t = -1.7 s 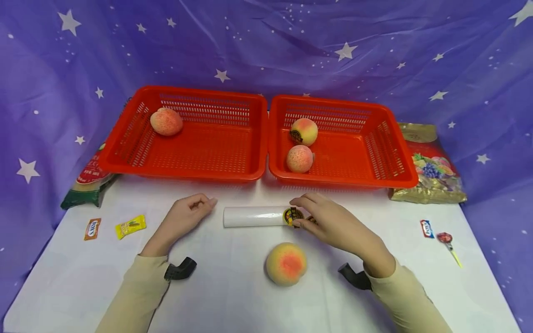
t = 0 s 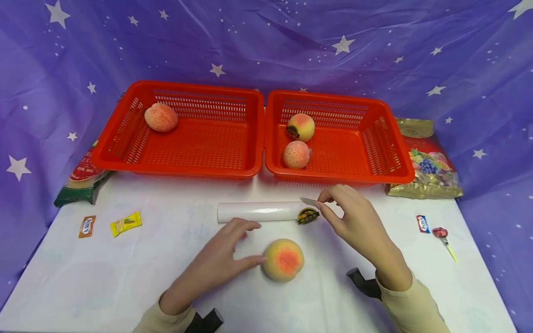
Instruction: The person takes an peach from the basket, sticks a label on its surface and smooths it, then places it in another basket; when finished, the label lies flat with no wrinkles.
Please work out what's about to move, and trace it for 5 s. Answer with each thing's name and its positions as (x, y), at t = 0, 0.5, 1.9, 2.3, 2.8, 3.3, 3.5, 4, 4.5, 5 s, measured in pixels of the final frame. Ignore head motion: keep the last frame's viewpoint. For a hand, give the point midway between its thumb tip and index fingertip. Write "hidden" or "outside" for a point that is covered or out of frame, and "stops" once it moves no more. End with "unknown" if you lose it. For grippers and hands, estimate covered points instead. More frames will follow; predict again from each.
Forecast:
yellow peach with red blush: (282, 260) (284, 261) (278, 234) (276, 231) (277, 233) (278, 233) (278, 233) (275, 230) (276, 231) (281, 177)
black and yellow sticker label: (310, 202) (313, 204) (289, 224) (285, 221) (286, 225) (286, 228) (285, 225) (280, 220) (281, 223) (295, 175)
left hand: (263, 245) (294, 269) (281, 233) (278, 231) (279, 233) (275, 231) (275, 229) (271, 226) (273, 228) (290, 177)
right hand: (323, 207) (325, 210) (299, 244) (288, 246) (282, 242) (290, 243) (293, 244) (355, 211) (404, 162) (403, 161)

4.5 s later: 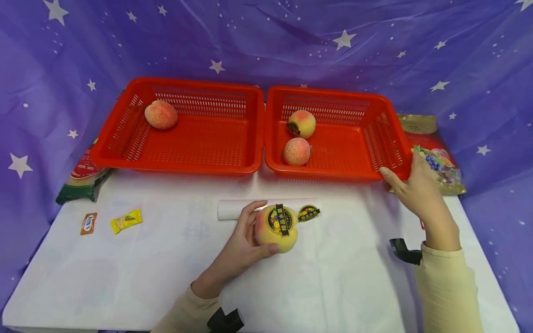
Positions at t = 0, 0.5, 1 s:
yellow peach with red blush: (276, 228) (281, 174) (346, 98)
black and yellow sticker label: (281, 220) (294, 172) (360, 94)
left hand: (273, 225) (289, 174) (357, 95)

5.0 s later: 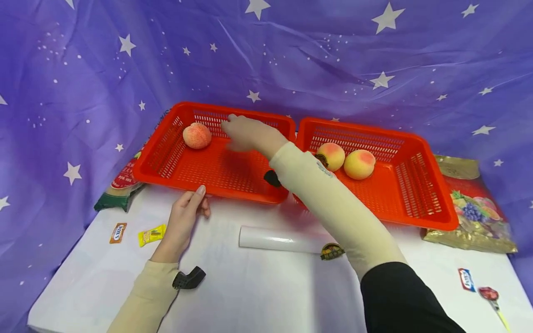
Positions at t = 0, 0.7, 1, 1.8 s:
speckled pink peach: (197, 136) (196, 137) (198, 137) (243, 122)
right hand: (222, 138) (190, 131) (191, 131) (245, 123)

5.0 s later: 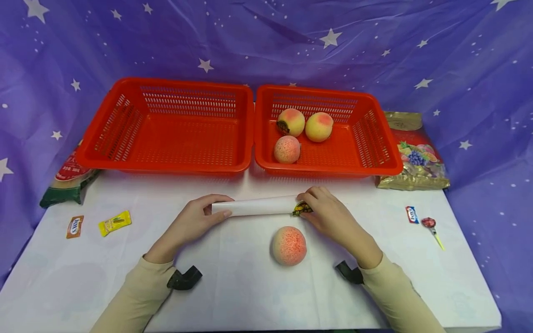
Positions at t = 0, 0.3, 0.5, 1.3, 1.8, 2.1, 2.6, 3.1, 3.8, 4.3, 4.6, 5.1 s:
speckled pink peach: (289, 245) (289, 245) (289, 245) (290, 246) (278, 239) (267, 233) (267, 240) (268, 240) (266, 241) (266, 239) (262, 238) (261, 230)
black and yellow sticker label: (301, 209) (300, 208) (301, 208) (312, 205) (309, 201) (307, 209) (289, 241) (284, 241) (278, 241) (273, 237) (269, 237) (269, 225)
left hand: (231, 210) (229, 210) (227, 208) (304, 263) (290, 243) (269, 233) (275, 236) (276, 232) (273, 227) (276, 231) (271, 230) (268, 219)
right hand: (302, 210) (303, 210) (305, 211) (317, 209) (318, 206) (314, 214) (293, 237) (283, 240) (278, 241) (275, 233) (280, 227) (269, 229)

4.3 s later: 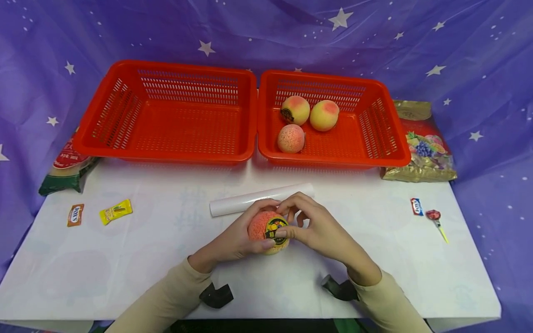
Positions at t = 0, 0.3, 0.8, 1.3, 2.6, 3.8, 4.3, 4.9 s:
speckled pink peach: (269, 232) (266, 231) (264, 223) (263, 225) (264, 224) (262, 217) (276, 224) (330, 124)
black and yellow sticker label: (277, 231) (273, 231) (274, 220) (271, 225) (271, 220) (270, 210) (287, 219) (344, 120)
left hand: (280, 225) (275, 224) (271, 213) (269, 213) (266, 215) (270, 216) (284, 223) (342, 126)
right hand: (279, 227) (284, 221) (273, 223) (267, 228) (283, 230) (403, 144) stops

